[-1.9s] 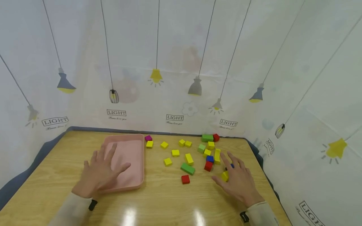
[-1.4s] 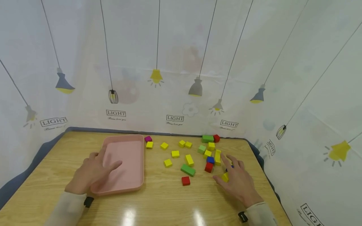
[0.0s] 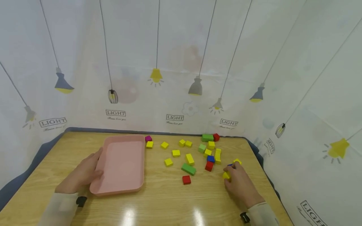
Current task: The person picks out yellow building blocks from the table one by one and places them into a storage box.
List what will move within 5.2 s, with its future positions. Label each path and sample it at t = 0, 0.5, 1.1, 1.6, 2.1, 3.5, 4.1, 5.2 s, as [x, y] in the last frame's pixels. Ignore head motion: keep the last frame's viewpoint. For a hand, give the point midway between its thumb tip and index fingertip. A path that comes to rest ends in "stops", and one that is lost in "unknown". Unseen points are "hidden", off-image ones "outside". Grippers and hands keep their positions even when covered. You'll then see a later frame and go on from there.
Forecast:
yellow block: [226, 176] [226, 177] [218, 176] [201, 165] [170, 164] [107, 186] stops
right hand: [222, 172] [222, 174] [215, 173] [198, 165] [168, 163] [107, 180] [122, 169] [162, 157]

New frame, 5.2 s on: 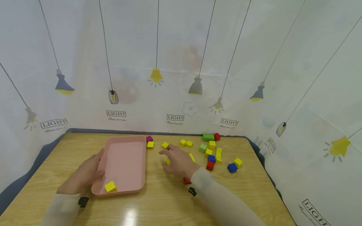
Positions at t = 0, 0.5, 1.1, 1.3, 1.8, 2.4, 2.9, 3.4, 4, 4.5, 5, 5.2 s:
yellow block: [168, 162] [168, 162] [168, 162] [169, 163] [168, 163] [166, 163] [163, 159] [151, 158] [131, 170] [128, 178] [127, 186] [128, 185]
right hand: [163, 157] [167, 160] [166, 161] [167, 162] [167, 162] [165, 161] [161, 158] [149, 158] [132, 169] [128, 175] stops

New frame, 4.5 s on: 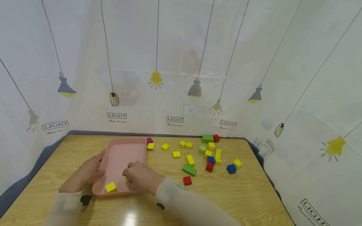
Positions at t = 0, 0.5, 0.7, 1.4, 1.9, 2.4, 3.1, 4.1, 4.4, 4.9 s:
yellow block: [128, 179] [127, 187] stops
yellow block: [150, 146] [150, 146] [150, 146] [150, 146] [150, 146] [151, 150] [152, 156] [155, 155] [155, 153] [146, 153]
right hand: [129, 176] [128, 176] [129, 175] [144, 153] [151, 145] [151, 149] [154, 155] [155, 153] [155, 150] [146, 151]

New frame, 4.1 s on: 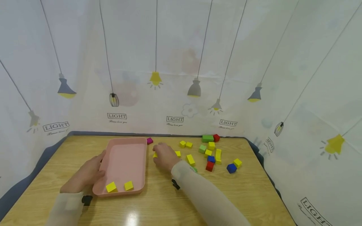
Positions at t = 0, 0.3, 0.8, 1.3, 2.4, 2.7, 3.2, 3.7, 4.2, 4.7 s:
yellow block: [155, 155] [155, 153] [146, 153] [131, 161] [115, 177] [118, 175] stops
right hand: [155, 153] [155, 150] [146, 151] [132, 160] [119, 169] [122, 163] [138, 154] [151, 146] [159, 148] [161, 150]

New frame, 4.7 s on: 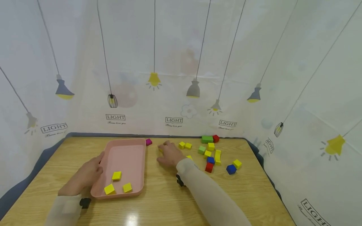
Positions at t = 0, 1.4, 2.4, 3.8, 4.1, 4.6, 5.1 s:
yellow block: [161, 150] [163, 152] [161, 156] [131, 167] [127, 171] [128, 175] [130, 176]
right hand: [160, 151] [163, 151] [160, 155] [133, 167] [129, 170] [129, 170] [135, 164]

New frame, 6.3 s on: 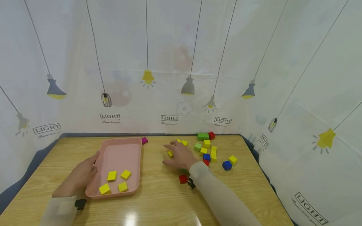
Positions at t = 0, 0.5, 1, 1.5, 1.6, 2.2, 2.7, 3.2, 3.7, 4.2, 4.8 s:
yellow block: [170, 154] [170, 154] [172, 154] [172, 154] [172, 154] [170, 153] [164, 154] [152, 158] [139, 166] [133, 175] [132, 181]
right hand: [165, 151] [169, 152] [170, 154] [170, 154] [170, 154] [167, 152] [162, 154] [151, 158] [139, 165] [132, 176] [132, 180]

